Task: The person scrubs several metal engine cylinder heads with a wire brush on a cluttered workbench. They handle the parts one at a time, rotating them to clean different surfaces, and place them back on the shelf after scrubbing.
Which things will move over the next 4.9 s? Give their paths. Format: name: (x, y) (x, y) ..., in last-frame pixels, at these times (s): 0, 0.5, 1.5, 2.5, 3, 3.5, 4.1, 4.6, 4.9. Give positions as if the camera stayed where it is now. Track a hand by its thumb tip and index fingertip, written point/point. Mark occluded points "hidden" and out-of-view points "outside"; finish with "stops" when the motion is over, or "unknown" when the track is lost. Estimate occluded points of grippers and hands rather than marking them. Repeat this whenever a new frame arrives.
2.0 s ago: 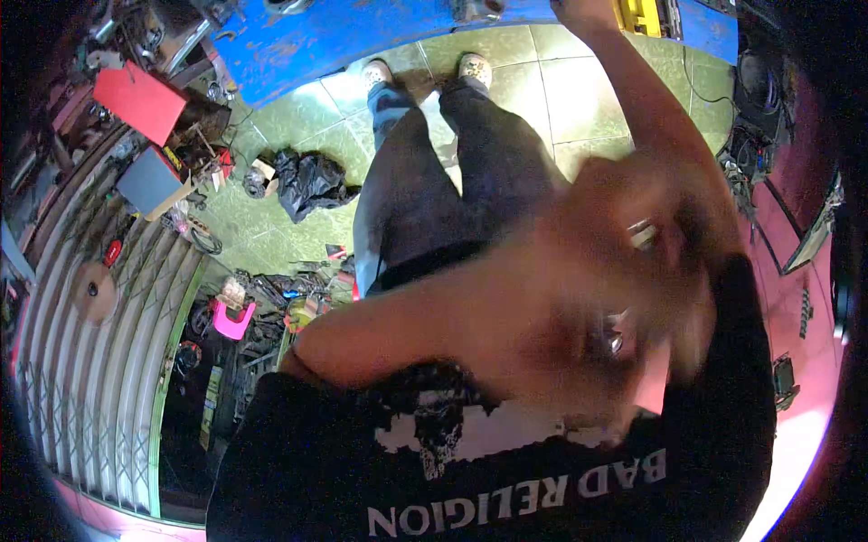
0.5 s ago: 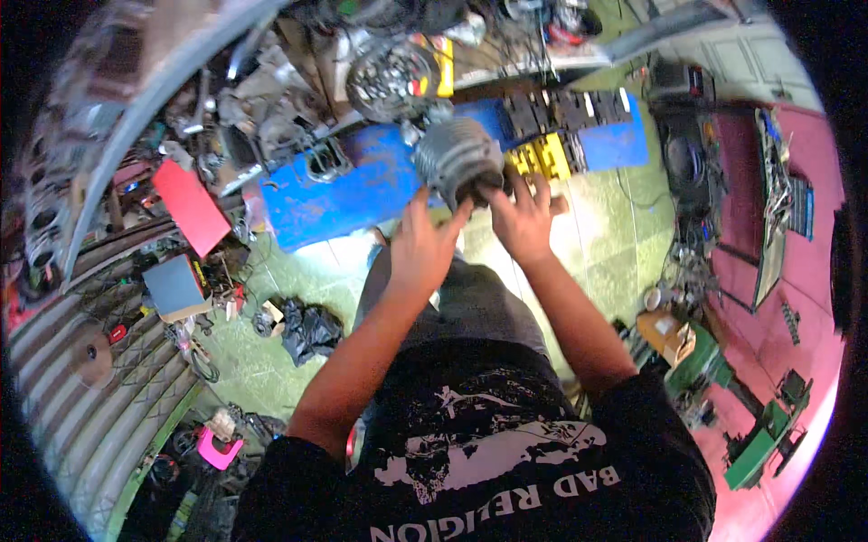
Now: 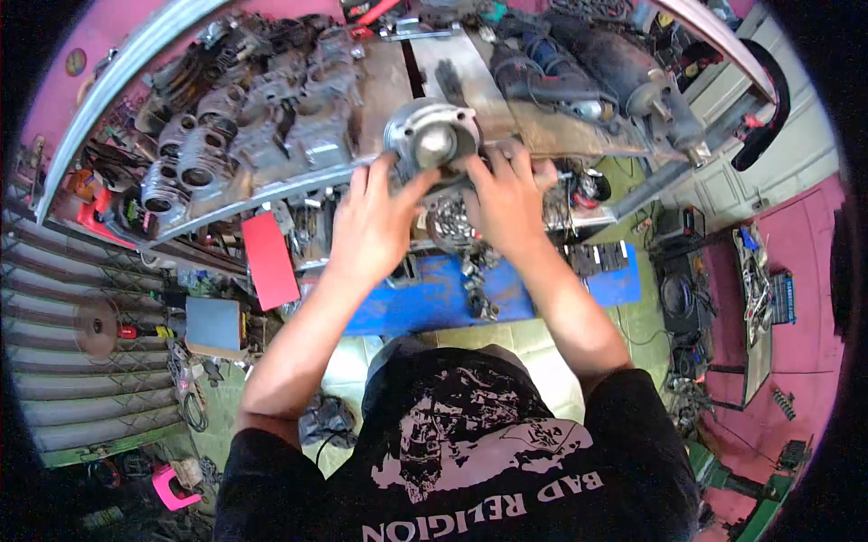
finned metal engine cylinder: (433, 141) (404, 106) (400, 106) (406, 110) (400, 114) (396, 116) (398, 110) (402, 112) (396, 116)
wire brush with dark handle: (507, 149) (445, 79) (495, 107) (428, 73) (422, 107) (426, 114) (431, 69) (439, 94) (438, 104)
left hand: (416, 210)/(430, 172) (382, 139)/(388, 101) (412, 114)/(385, 88) (415, 117)/(389, 90) (406, 118)/(382, 91) (399, 123)/(379, 94) (393, 125)/(385, 83) (401, 150)/(393, 98) (399, 144)/(396, 111)
right hand: (473, 185)/(465, 163) (426, 136)/(421, 99) (500, 147)/(518, 127) (433, 127)/(437, 87) (430, 150)/(431, 103) (428, 146)/(434, 100) (448, 101)/(445, 70) (452, 140)/(457, 103) (452, 158)/(450, 110)

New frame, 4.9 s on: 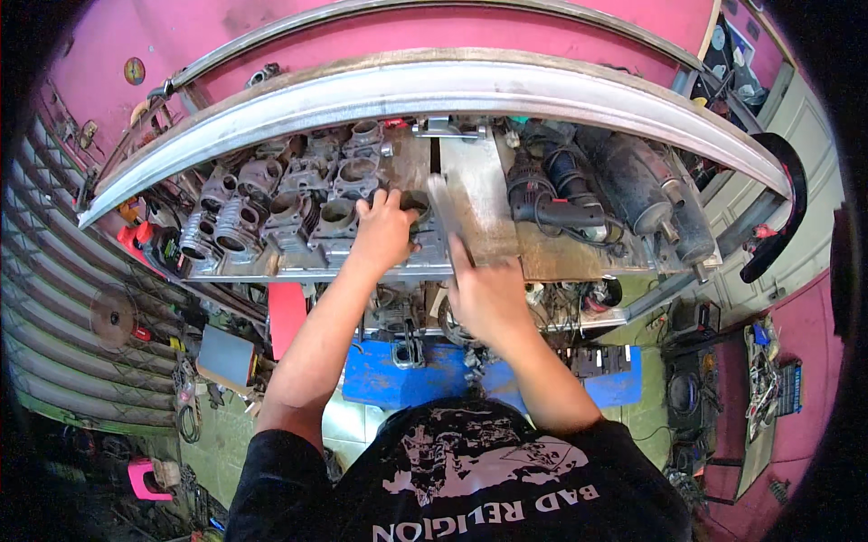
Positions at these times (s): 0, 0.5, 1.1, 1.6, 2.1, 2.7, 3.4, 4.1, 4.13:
finned metal engine cylinder: (414, 222) (419, 215) (422, 220) (421, 207) (448, 231) (441, 232) (445, 227) (451, 224) (451, 219)
wire brush with dark handle: (448, 224) (447, 189) (470, 239) (465, 222) (474, 205) (496, 240) (530, 284) (502, 257) (502, 252)
left hand: (413, 249)/(415, 217) (417, 246)/(419, 213) (391, 216)/(412, 204) (429, 233)/(409, 190) (417, 238)/(459, 202) (413, 234)/(434, 200) (420, 273)/(426, 213) (442, 266)/(461, 196) (442, 258)/(459, 190)
right hand: (453, 277)/(458, 231) (448, 243)/(458, 204) (470, 278)/(481, 231) (473, 270)/(476, 223) (481, 243)/(487, 201) (513, 281)/(508, 238) (541, 334)/(548, 299) (503, 318)/(515, 280) (503, 309)/(514, 271)

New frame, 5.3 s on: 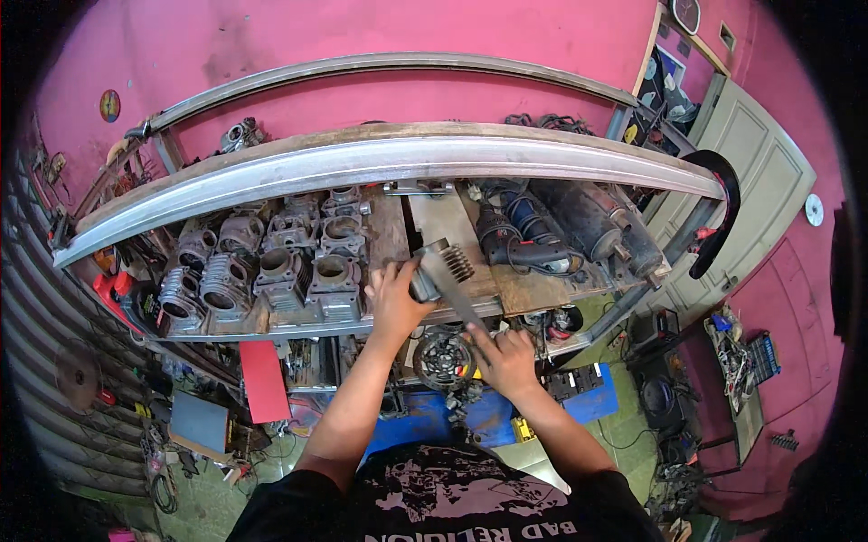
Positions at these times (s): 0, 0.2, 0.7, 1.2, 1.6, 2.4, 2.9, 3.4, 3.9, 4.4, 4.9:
finned metal engine cylinder: (439, 270) (433, 271) (438, 275) (439, 273) (433, 274) (433, 268) (428, 275) (428, 263) (436, 271) (427, 260) (427, 256)
wire brush with dark handle: (456, 295) (468, 290) (477, 297) (453, 304) (468, 299) (434, 313) (463, 290) (413, 290) (444, 270) (478, 292) (490, 289)
left hand: (430, 303)/(416, 260) (429, 304)/(416, 260) (431, 310)/(421, 264) (427, 309)/(418, 264) (426, 310)/(416, 265) (422, 299)/(394, 267) (430, 301)/(406, 263) (419, 296)/(390, 263) (426, 304)/(407, 264) (421, 294)/(418, 243) (441, 270)/(424, 232)
right hand: (479, 347)/(474, 320) (482, 343)/(480, 313) (476, 351)/(482, 319) (470, 355)/(474, 325) (471, 353)/(476, 322) (455, 361)/(449, 332) (468, 338)/(469, 307) (434, 339)/(431, 305) (457, 325)/(460, 289) (483, 344)/(491, 309) (495, 337)/(501, 304)

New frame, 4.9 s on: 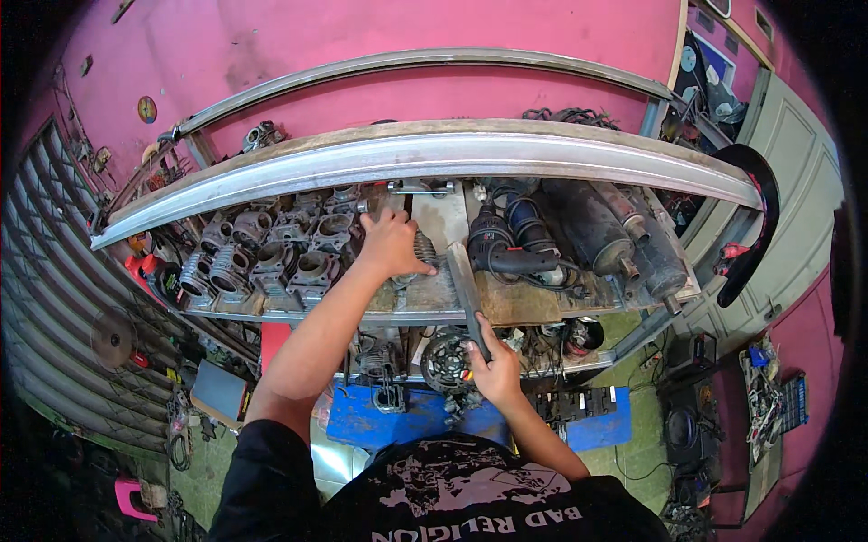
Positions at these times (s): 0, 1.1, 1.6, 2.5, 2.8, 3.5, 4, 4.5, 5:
finned metal engine cylinder: (412, 256) (387, 271) (384, 272) (380, 276) (384, 276) (382, 273) (386, 275) (392, 259) (390, 258)
wire brush with dark handle: (468, 295) (385, 290) (418, 295) (402, 303) (394, 306) (395, 301) (450, 301) (475, 295) (469, 294)
left hand: (424, 271)/(411, 231) (377, 300)/(363, 255) (377, 301)/(366, 258) (376, 303)/(366, 260) (375, 303)/(365, 260) (371, 304)/(362, 259) (373, 302)/(363, 261) (392, 280)/(392, 234) (378, 279)/(389, 234)
right hand: (469, 346)/(478, 312) (411, 347)/(406, 311) (419, 346)/(422, 312) (407, 359)/(412, 325) (405, 362)/(408, 328) (402, 358)/(406, 326) (449, 349)/(459, 319) (472, 339)/(483, 311) (467, 342)/(477, 314)

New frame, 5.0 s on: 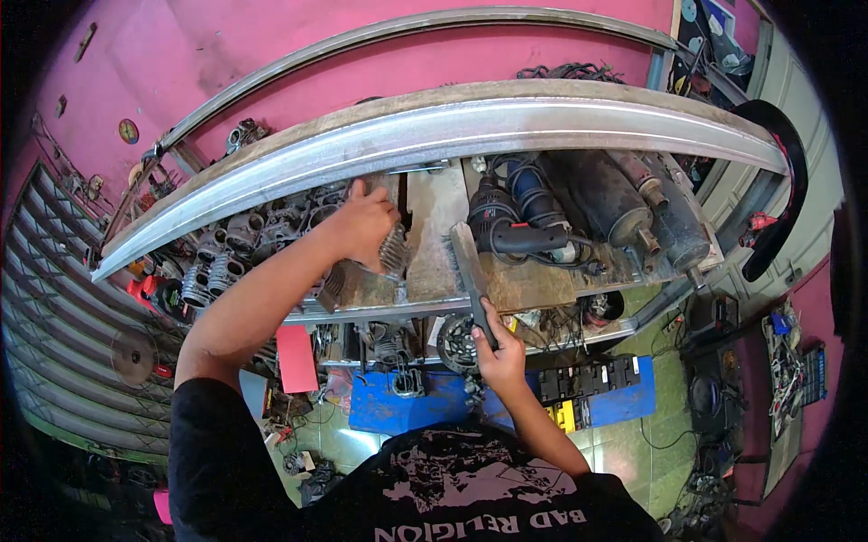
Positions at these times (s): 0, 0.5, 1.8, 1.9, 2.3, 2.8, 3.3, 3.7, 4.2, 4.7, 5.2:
finned metal engine cylinder: (387, 248) (394, 255) (386, 242) (390, 244) (390, 243) (397, 242) (396, 250) (414, 251) (409, 242) (417, 240) (415, 236)
wire brush with dark handle: (473, 280) (451, 277) (410, 262) (421, 256) (419, 233) (480, 308) (488, 313) (462, 290) (436, 282) (424, 262) (433, 242)
left hand: (375, 272)/(383, 222) (390, 287)/(378, 226) (376, 280)/(358, 226) (377, 280)/(360, 226) (375, 280)/(358, 224) (412, 266)/(392, 222) (402, 274)/(385, 231) (397, 291)/(390, 237) (403, 277)/(386, 228) (404, 272)/(388, 225) (411, 271)/(393, 224)
right hand: (476, 332)/(484, 301) (455, 336)/(463, 302) (416, 313)/(420, 278) (424, 311)/(430, 275) (426, 293)/(433, 252) (485, 355)/(496, 323) (497, 363)/(505, 331) (476, 351)/(479, 315) (446, 337)/(449, 304) (430, 316)/(433, 279) (450, 300)/(448, 261)

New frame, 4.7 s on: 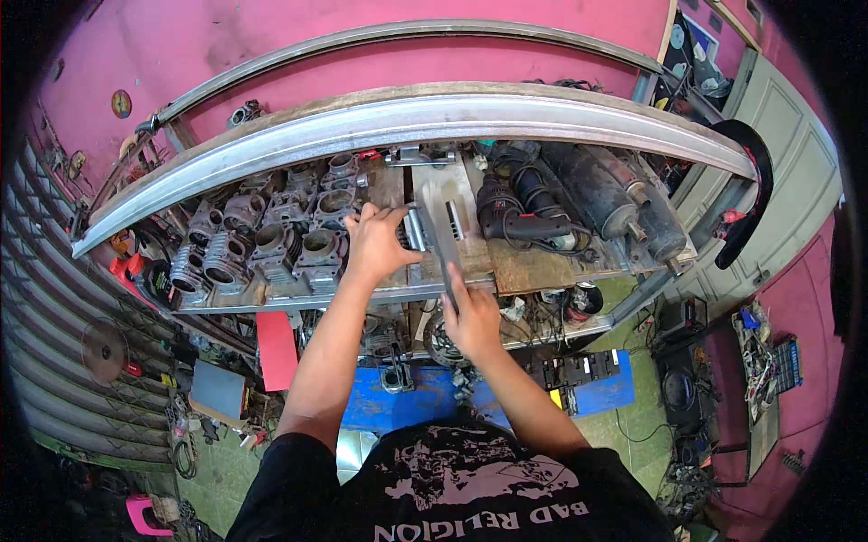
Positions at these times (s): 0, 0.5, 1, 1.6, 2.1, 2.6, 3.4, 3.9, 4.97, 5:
finned metal engine cylinder: (431, 225) (430, 220) (447, 235) stops
wire brush with dark handle: (441, 244) (451, 226) (497, 270) (444, 270) (462, 281) (470, 279) (487, 274) (484, 272) (487, 295) (488, 295)
left hand: (417, 255)/(403, 210) (425, 254)/(409, 209) (440, 221)/(418, 208) (418, 216)/(416, 233) (432, 213)/(427, 225) (437, 216)/(429, 223) (439, 220)/(425, 229) (437, 222)/(423, 227) (447, 233)/(423, 235) (448, 233)/(424, 232)
right hand: (443, 297)/(452, 260) (463, 282)/(467, 242) (490, 326)/(506, 291) (468, 314)/(477, 281) (470, 335)/(479, 302) (477, 333)/(488, 299) (471, 323)/(491, 292) (463, 325)/(483, 293) (477, 345)/(493, 314) (479, 344)/(495, 314)

